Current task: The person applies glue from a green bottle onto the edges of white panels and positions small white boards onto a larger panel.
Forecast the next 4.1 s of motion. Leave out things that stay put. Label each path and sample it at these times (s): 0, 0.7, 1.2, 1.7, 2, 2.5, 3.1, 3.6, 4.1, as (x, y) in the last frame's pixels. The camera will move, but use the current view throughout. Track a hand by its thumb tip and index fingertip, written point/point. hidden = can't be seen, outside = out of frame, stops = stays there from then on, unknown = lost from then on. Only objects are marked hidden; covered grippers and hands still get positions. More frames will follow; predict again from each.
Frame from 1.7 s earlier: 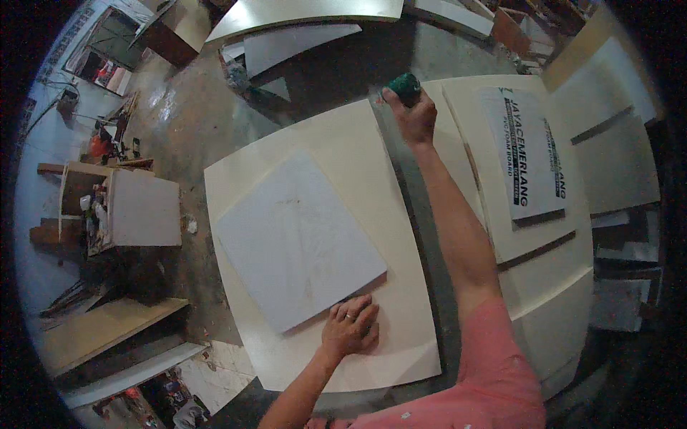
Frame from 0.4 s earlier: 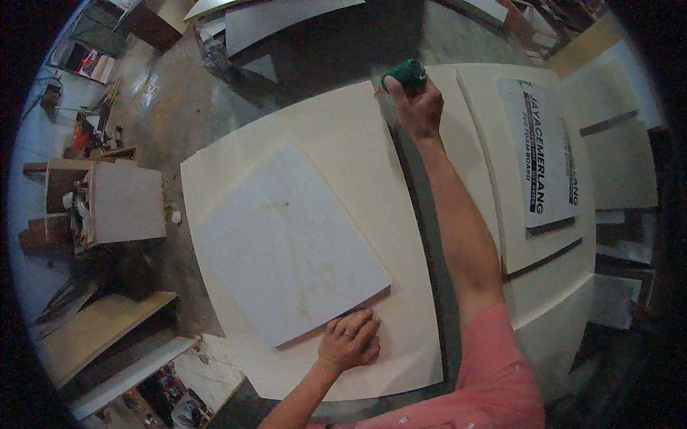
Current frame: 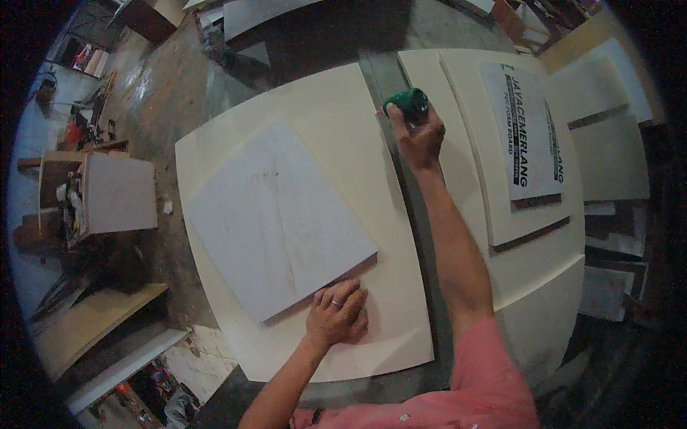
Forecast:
green glue bottle: (407, 104) (441, 224) (451, 312) (455, 352) (456, 372) (439, 367) (444, 365) (435, 358) (433, 375)
left hand: (360, 312)/(363, 292) (356, 303)/(357, 284) (353, 296)/(356, 278) (352, 292)/(355, 274) (351, 288)/(352, 270) (263, 312)/(264, 304) (255, 271)/(255, 256) (254, 259)/(257, 229) (249, 253)/(252, 223)
right hand: (390, 106)/(400, 103) (426, 228)/(435, 218) (441, 317)/(449, 305) (445, 356)/(452, 345) (451, 375)/(456, 367) (455, 370)/(442, 361) (459, 371)/(455, 357) (445, 367)/(445, 359) (441, 379)/(437, 370)

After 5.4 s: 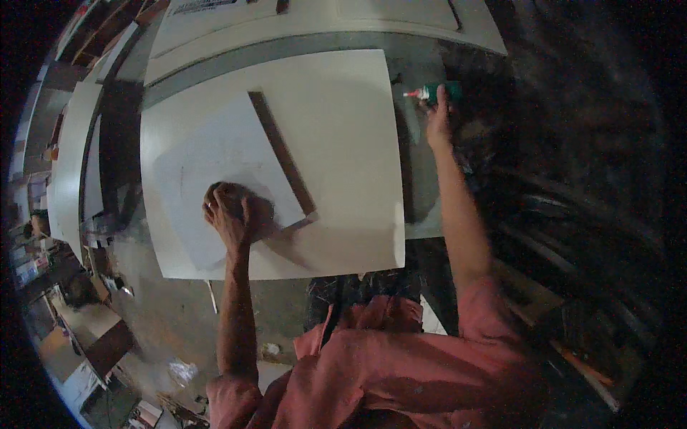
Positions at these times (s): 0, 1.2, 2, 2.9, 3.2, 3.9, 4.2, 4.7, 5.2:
green glue bottle: (440, 93) (434, 92) (433, 115) (436, 212) (438, 242) (433, 293) (439, 310) (412, 342) (395, 319)
left hand: (248, 196)/(225, 182) (260, 193)/(248, 173) (263, 188)/(250, 168) (259, 177)/(247, 159) (257, 173)/(248, 156) (259, 164)/(248, 149) (266, 160)/(253, 143) (297, 253)/(303, 231) (213, 237)/(222, 223)
right hand: (442, 88)/(438, 89) (422, 90)/(427, 96) (423, 112)/(426, 119) (428, 211)/(434, 206) (429, 241)/(434, 235) (426, 292)/(429, 288) (433, 310)/(438, 306) (414, 348)/(414, 339) (388, 318)/(387, 313)

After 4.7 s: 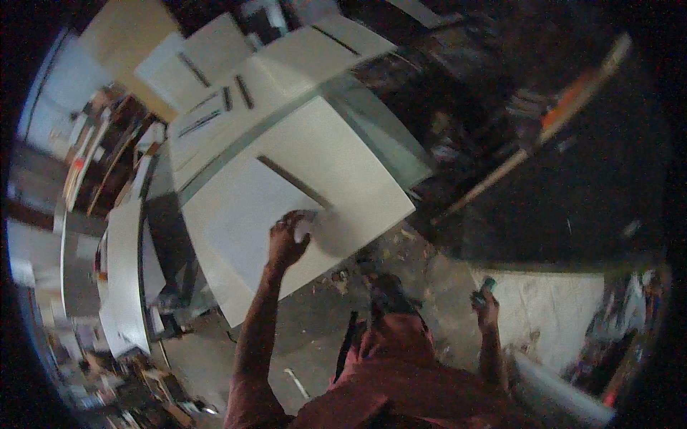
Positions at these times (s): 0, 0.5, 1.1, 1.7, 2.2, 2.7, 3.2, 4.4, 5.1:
green glue bottle: (483, 292) (447, 277) (405, 372) (412, 306) (441, 231) (441, 219) (435, 224) (371, 278) (317, 317)
left hand: (310, 237)/(304, 216) (247, 260)/(250, 244) (266, 243)/(262, 223) (274, 227)/(277, 208) (264, 226)/(270, 204) (264, 223)/(269, 203) (266, 225)/(270, 203) (273, 221)/(278, 198) (280, 213)/(285, 189)
right hand: (488, 294)/(484, 289) (440, 279)/(439, 279) (404, 369)/(405, 363) (401, 306)/(411, 301) (436, 224)/(439, 228) (434, 211)/(440, 215) (428, 214)/(436, 219) (361, 270)/(369, 271) (306, 304)/(322, 307)

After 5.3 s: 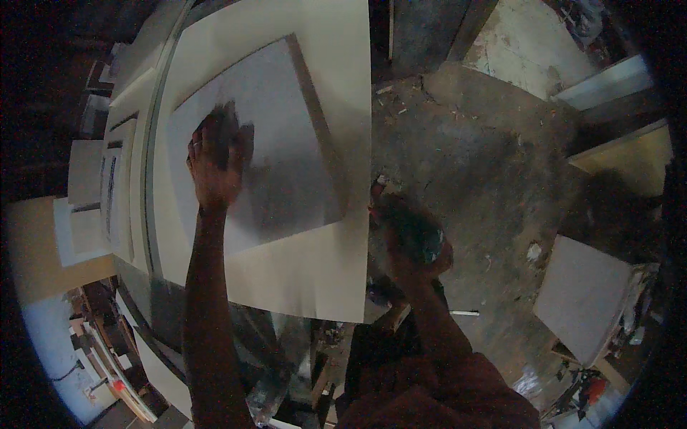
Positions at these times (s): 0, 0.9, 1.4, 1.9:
green glue bottle: (413, 233) (393, 344) (546, 313) (495, 143)
left hand: (240, 140)/(220, 112) (236, 124)/(223, 102) (238, 137)/(223, 134) (408, 338)/(395, 330)
right hand: (383, 230)/(400, 209) (378, 338)/(382, 325) (543, 312)/(542, 305) (496, 164)/(478, 141)

